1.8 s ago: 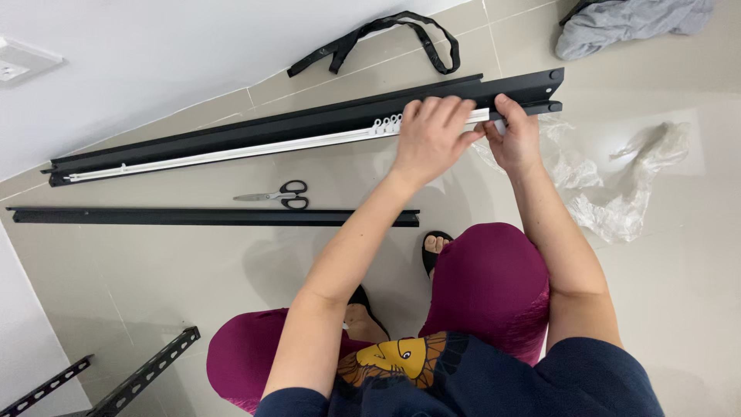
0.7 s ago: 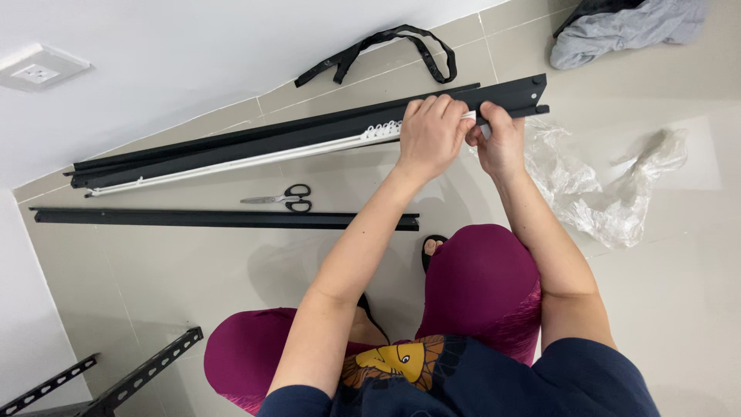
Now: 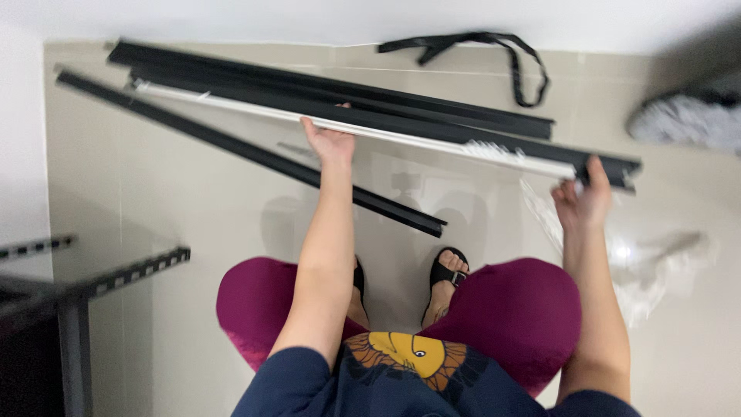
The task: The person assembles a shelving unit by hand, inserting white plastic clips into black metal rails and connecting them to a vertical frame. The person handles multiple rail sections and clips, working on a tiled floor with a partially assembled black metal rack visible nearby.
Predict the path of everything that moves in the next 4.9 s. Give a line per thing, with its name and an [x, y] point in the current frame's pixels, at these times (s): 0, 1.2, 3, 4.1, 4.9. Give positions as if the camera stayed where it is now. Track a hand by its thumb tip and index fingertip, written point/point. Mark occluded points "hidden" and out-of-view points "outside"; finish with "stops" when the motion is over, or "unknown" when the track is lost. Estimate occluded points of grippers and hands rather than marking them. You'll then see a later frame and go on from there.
black metal rail with white curtain track: [376, 125] [247, 54] hidden hidden hidden
left hand: [303, 117]/[325, 101] [302, 102]/[338, 64] unknown
right hand: [596, 160]/[583, 164] [423, 17]/[429, 13] unknown

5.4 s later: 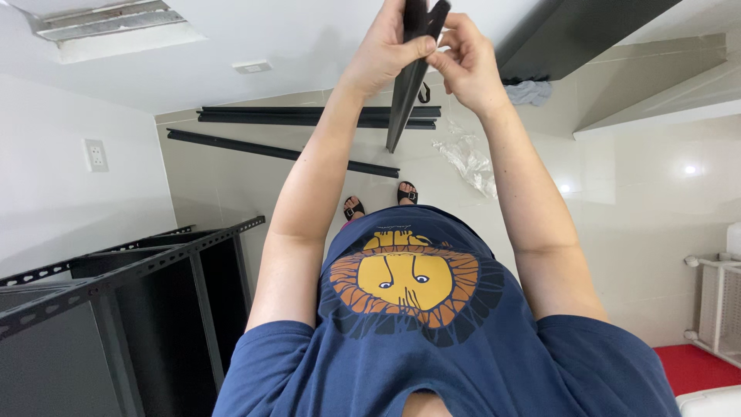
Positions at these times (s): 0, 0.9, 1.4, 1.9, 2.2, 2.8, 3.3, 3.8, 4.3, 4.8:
black metal rail with white curtain track: [408, 81] [405, 81] [403, 82] [387, 96] [385, 96] [385, 95] [383, 108] [382, 104] [385, 84] [393, 88]
left hand: [433, 44]/[430, 2] [423, 42]/outside [396, 49]/outside [402, 8]/[422, 4] [407, 10]/[422, 4] [404, 25]/[417, 5] [405, 29]/[420, 3] [398, 9]/outside [397, 32]/outside [390, 58]/[381, 40]
right hand: [428, 54]/[434, 26] [412, 51]/[422, 52] [401, 62]/[415, 39] [383, 64]/[383, 41] [381, 62]/[380, 40] [382, 70]/[391, 42] [375, 82]/[378, 63] [374, 67]/[375, 55] [397, 53]/[422, 35] [393, 41]/[393, 22]

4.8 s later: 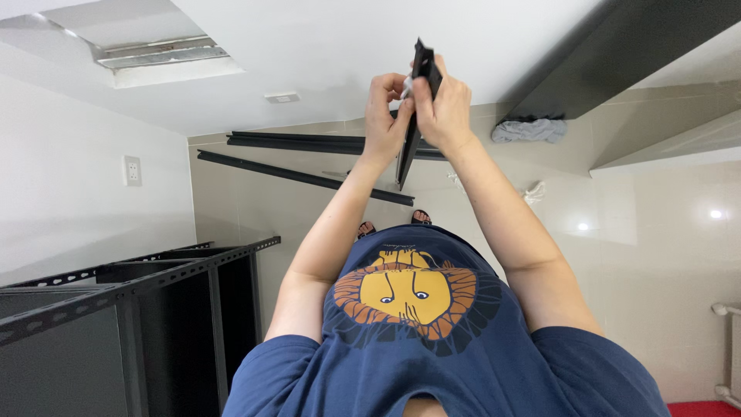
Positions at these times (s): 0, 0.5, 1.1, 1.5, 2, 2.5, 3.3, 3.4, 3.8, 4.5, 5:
black metal rail with white curtain track: [413, 122] [410, 135] [406, 126] [408, 117] [410, 115] [414, 121] [426, 124] [425, 125] [420, 123] [398, 142] [397, 143]
small white plastic clip: [406, 88] [401, 87] [398, 48] [377, 72] [398, 41] [415, 57] hidden hidden hidden hidden hidden
left hand: [412, 95]/[404, 79] [406, 89]/[404, 76] [403, 61]/[398, 53] [378, 79]/[385, 64] [397, 51]/[414, 46] [409, 59]/[427, 64] [423, 100]/[421, 77] [427, 98]/[422, 72] [424, 80]/[414, 69] [413, 68]/[414, 46] [412, 66]/[410, 51]
right hand: [416, 81]/[416, 65] [412, 66]/[412, 58] [408, 60]/[414, 45] [414, 56]/[408, 47] [456, 69]/[427, 55] [415, 49]/[416, 45] [444, 60]/[446, 68] [444, 64]/[442, 69] [438, 65]/[435, 65] [405, 56]/[414, 53] [399, 56]/[413, 55]

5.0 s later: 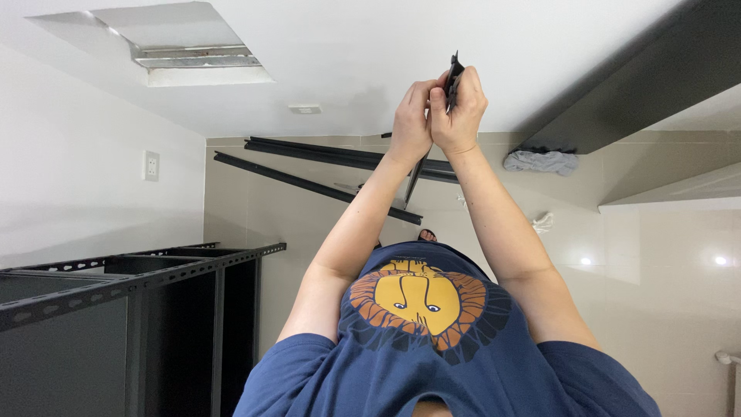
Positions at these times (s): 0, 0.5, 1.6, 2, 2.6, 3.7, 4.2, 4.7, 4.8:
black metal rail with white curtain track: [420, 164] [423, 164] [437, 139] [438, 138] [441, 142] [446, 141] stops
small white plastic clip: hidden hidden hidden hidden hidden [448, 108] [470, 117] stops
left hand: [441, 94]/[440, 80] [447, 95]/[445, 80] [450, 79]/[443, 74] [449, 83]/[439, 77] [459, 83]/[441, 84] [448, 119]/[444, 104] [462, 134]/[463, 90] [469, 137]/[466, 89] [470, 133]/[465, 88]
right hand: [432, 84]/[444, 85] [446, 83]/[450, 82] [456, 69]/[463, 69] [449, 67]/[460, 80] [454, 70]/[465, 81] [458, 84]/[470, 92] [468, 98]/[478, 91] [481, 114]/[474, 103] [470, 122]/[470, 113]

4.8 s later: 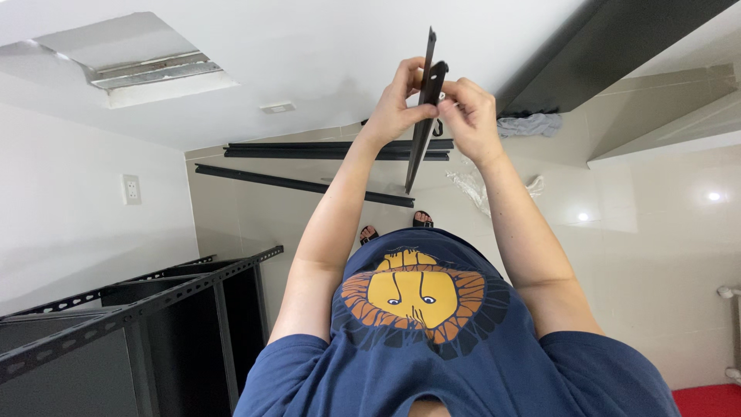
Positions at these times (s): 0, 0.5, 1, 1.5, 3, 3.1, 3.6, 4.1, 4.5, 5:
black metal rail with white curtain track: [423, 122] [406, 141] [401, 147] [343, 138] [200, 148] [201, 148] [205, 148] stops
small white plastic clip: [441, 98] [432, 108] [425, 116] [420, 122] outside stops
left hand: [442, 112]/[431, 65] [436, 78]/[438, 54] [410, 88]/[426, 75] [307, 109]/[329, 86] [158, 133]/[188, 125] [160, 131]/[189, 123] [165, 129]/[192, 122] stops
right hand: [439, 101]/[438, 91] [407, 120]/[414, 107] [396, 130]/[405, 122] [421, 102]/[418, 106] outside outside outside outside outside [179, 0]/outside

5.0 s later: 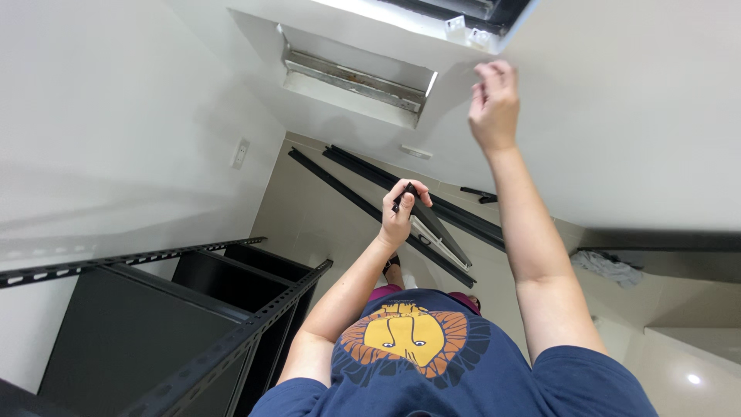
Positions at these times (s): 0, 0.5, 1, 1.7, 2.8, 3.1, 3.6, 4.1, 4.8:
black metal rail with white curtain track: [435, 228] [427, 188] [487, 248] [641, 314] [657, 350] [659, 357] [681, 351] [679, 341] outside
left hand: [411, 195]/[424, 190] [429, 190]/[440, 185] [494, 221]/[495, 205] [705, 302]/[683, 283] outside/[734, 285] outside/[737, 305] [733, 325]/[712, 303] [675, 314]/[674, 294] [710, 306]/[720, 299]
right hand: [479, 86]/[477, 70] [426, 246]/[421, 241] [500, 234]/[501, 233] [608, 301]/[631, 292] [638, 306]/[649, 301] [631, 316]/[645, 307] [659, 315]/[688, 305] [724, 334]/[688, 304] outside

